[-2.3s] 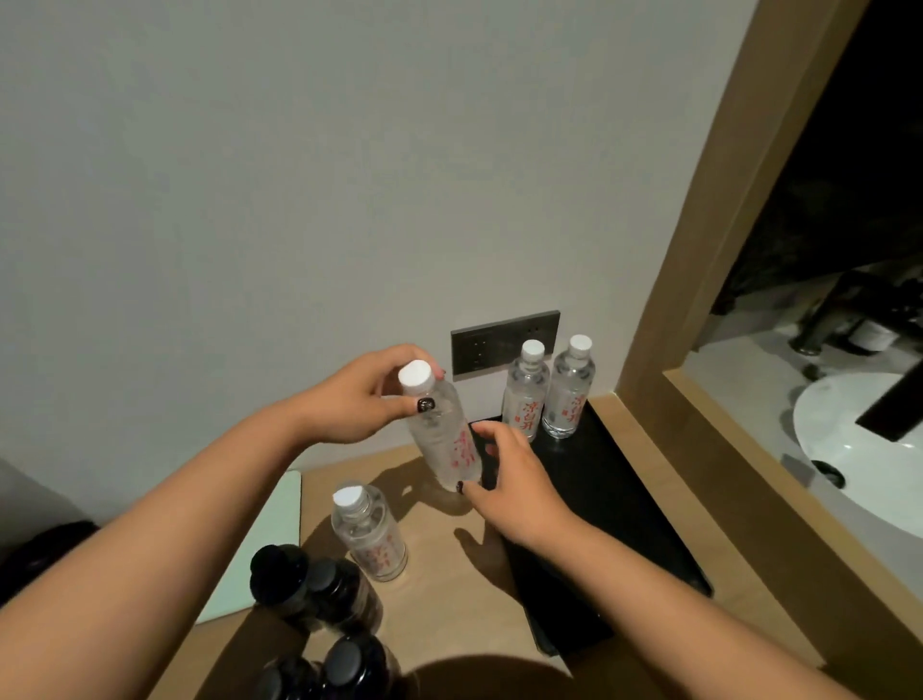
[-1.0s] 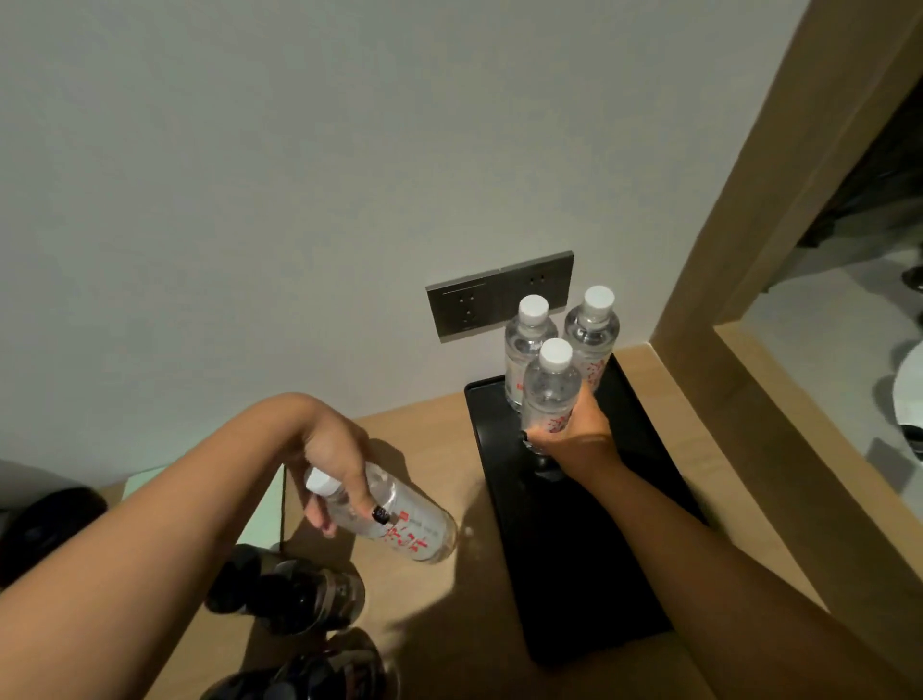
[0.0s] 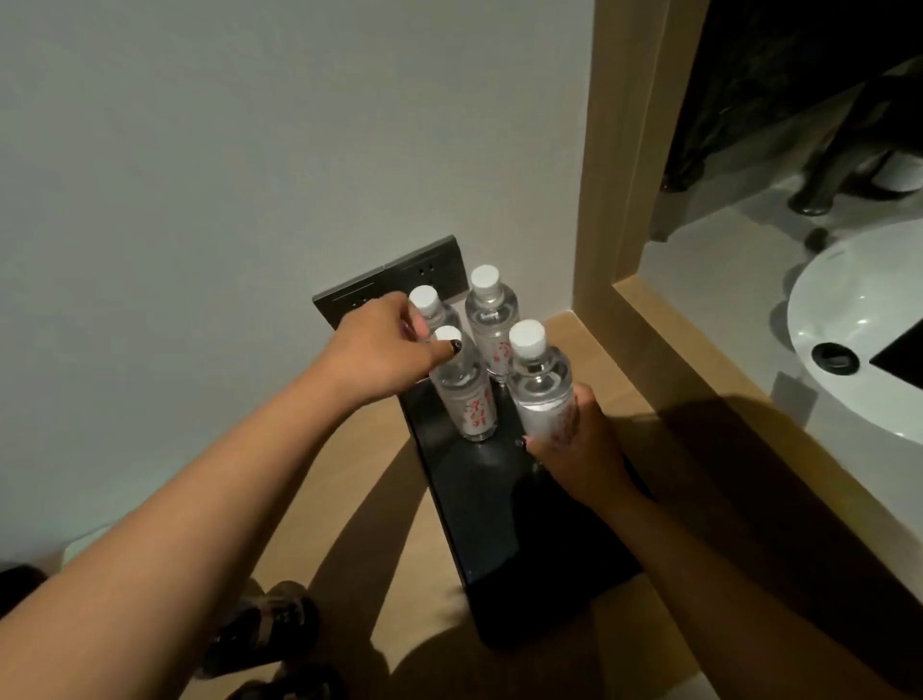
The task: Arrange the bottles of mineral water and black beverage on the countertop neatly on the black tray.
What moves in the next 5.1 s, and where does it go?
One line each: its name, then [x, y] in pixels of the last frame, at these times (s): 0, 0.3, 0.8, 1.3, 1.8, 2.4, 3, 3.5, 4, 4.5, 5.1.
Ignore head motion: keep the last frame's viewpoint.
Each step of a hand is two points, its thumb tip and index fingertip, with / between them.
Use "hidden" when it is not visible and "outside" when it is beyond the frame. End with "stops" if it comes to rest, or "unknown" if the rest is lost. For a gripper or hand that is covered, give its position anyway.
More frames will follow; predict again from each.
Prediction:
clear water bottle with white cap: [542, 393] [522, 364] [521, 373] [523, 372] [514, 374] stops
black beverage bottle: [189, 632] [189, 632] [189, 632] [189, 632] [189, 632] [176, 634] [28, 683] [117, 633] [345, 558] [359, 568] [463, 549]
black beverage bottle: [264, 629] [264, 629] [264, 629] [264, 629] [264, 629] [264, 629] [258, 618] [328, 565] [503, 490] [475, 464] [468, 476]
left hand: [450, 341]/[430, 335] [470, 371]/[456, 322] [449, 370]/[441, 329] [443, 378]/[429, 317] [185, 498]/[183, 466] [147, 645]/[148, 603] outside outside/[18, 592] [290, 504]/[299, 484] [316, 517]/[318, 499] [448, 505]/[443, 493]
right hand: [525, 442]/[555, 382] [500, 410]/[537, 355] [496, 403]/[527, 356] [495, 420]/[534, 364] [445, 449]/[506, 370] [141, 695]/[149, 608] [199, 626]/[213, 593] [309, 514]/[328, 498] [484, 445]/[500, 432] [452, 439]/[465, 419] [460, 594]/[475, 502]

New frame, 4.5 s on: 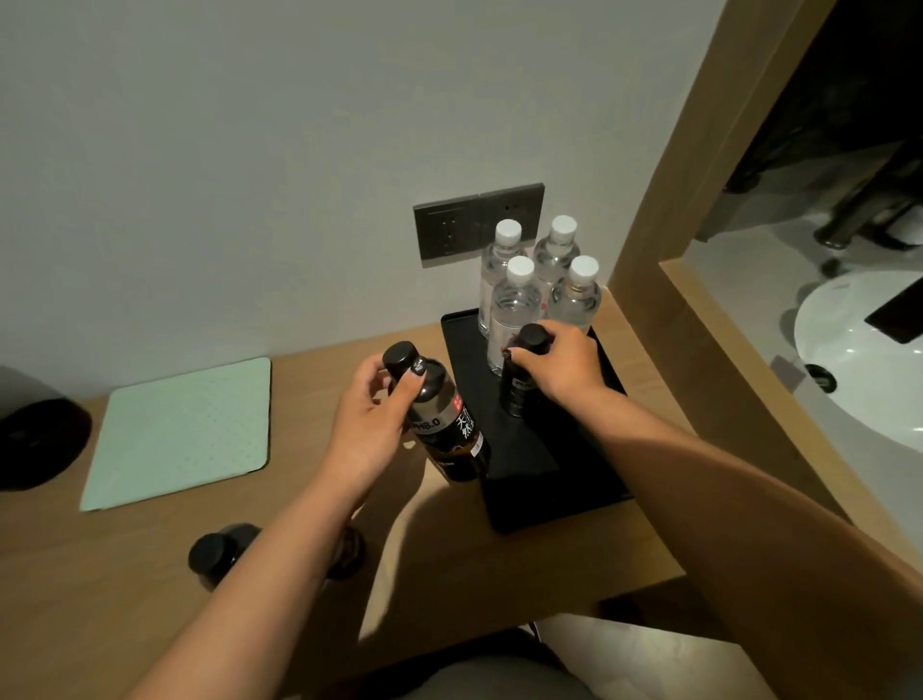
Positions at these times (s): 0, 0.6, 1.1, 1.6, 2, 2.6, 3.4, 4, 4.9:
black beverage bottle: [440, 414] [521, 425] [595, 392] [584, 365] stops
black beverage bottle: [525, 374] [540, 362] [543, 368] [540, 371] [535, 371] [524, 371] stops
black beverage bottle: [225, 557] [225, 557] [225, 557] [225, 557] [225, 557] [225, 557] [230, 582] [45, 577] [332, 541]
black beverage bottle: [343, 553] [343, 553] [343, 553] [343, 553] [343, 553] [343, 553] [343, 553] [333, 547] [317, 538]
left hand: [419, 364]/[419, 353] [518, 383]/[518, 372] [531, 334]/[523, 315] [537, 350]/[532, 323] [536, 352]/[529, 323] [506, 392]/[508, 341] [228, 558]/[236, 518] outside [344, 562]/[309, 482]
right hand: [510, 349]/[521, 338] [501, 465]/[525, 399] [577, 423]/[601, 384] [576, 394]/[597, 350] [573, 391]/[591, 345] [579, 446]/[604, 396] [287, 552]/[301, 487] [77, 666]/[138, 504] [257, 650]/[322, 551]

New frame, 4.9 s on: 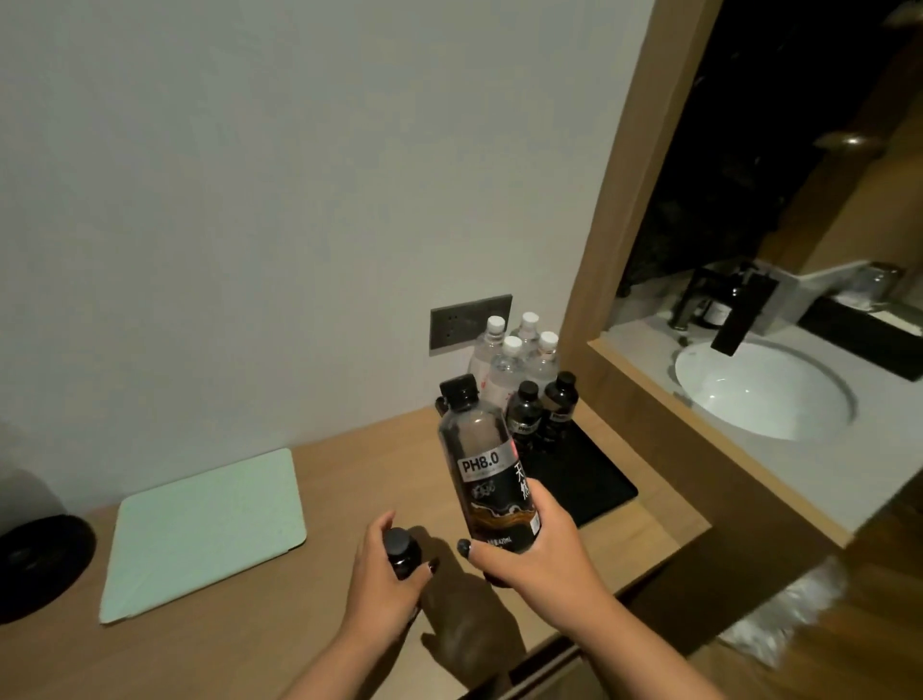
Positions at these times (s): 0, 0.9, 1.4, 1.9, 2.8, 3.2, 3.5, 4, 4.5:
black beverage bottle: [489, 473] [617, 436] [646, 427] [550, 438] [555, 441] [555, 441] [555, 441] [544, 445] [535, 445]
black beverage bottle: [404, 559] [506, 475] [553, 486] [488, 478] [525, 451] [516, 486] [517, 489] [528, 484] [533, 481]
left hand: [438, 564]/[392, 511] [491, 431]/[504, 436] [532, 435]/[549, 447] [469, 429]/[490, 445] [498, 406]/[525, 421] [488, 441]/[505, 451] [488, 444]/[502, 454] [503, 438]/[517, 453] [505, 437]/[525, 449]
right hand: [459, 549]/[481, 484] [616, 473]/[595, 436] [632, 443]/[637, 416] [536, 463]/[550, 429] [538, 391]/[518, 378] [538, 390]/[525, 383] [539, 388]/[526, 370] [556, 423]/[532, 406] [575, 387]/[557, 371]

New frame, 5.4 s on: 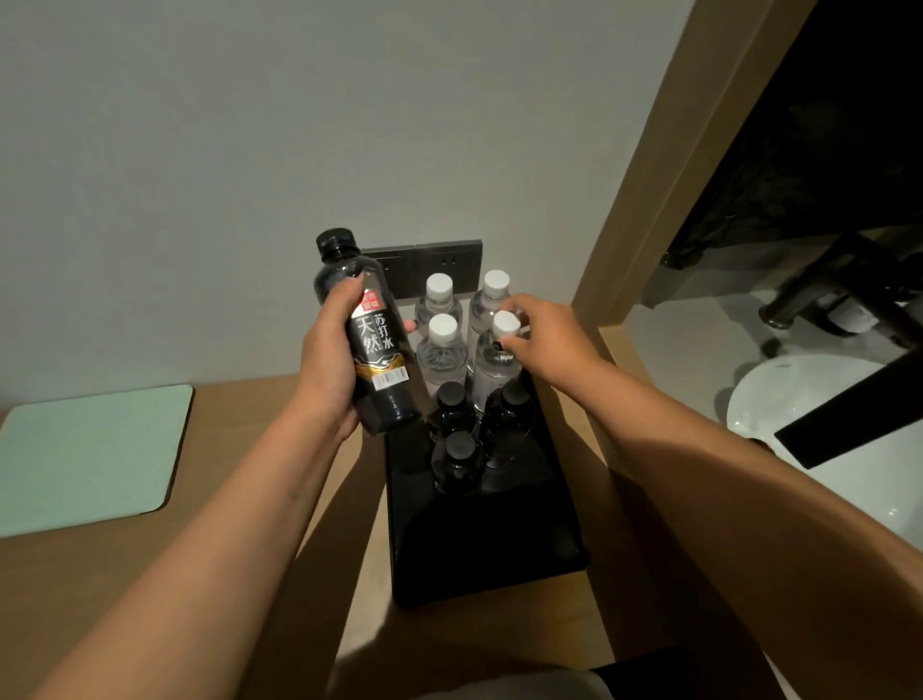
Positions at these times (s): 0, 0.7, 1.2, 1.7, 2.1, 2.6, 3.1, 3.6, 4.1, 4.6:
black beverage bottle: [368, 335] [388, 343] [384, 342] [372, 342] [370, 340] [358, 348] [420, 371] [530, 499] [514, 480] [519, 476]
left hand: [364, 275]/[390, 300] [384, 286]/[408, 312] [382, 282]/[406, 310] [363, 288]/[390, 310] [362, 285]/[390, 308] [350, 294]/[377, 315] [458, 338]/[448, 326] [511, 474]/[491, 417] [476, 472]/[470, 425] [474, 470]/[468, 420]
right hand: [502, 340]/[498, 314] [501, 337]/[504, 317] [488, 287]/[485, 268] [478, 281]/[482, 273] [444, 276]/[440, 249] [450, 277]/[445, 283] [415, 265]/[408, 255] [525, 434]/[525, 416] [512, 451]/[513, 416] [514, 453]/[515, 414]

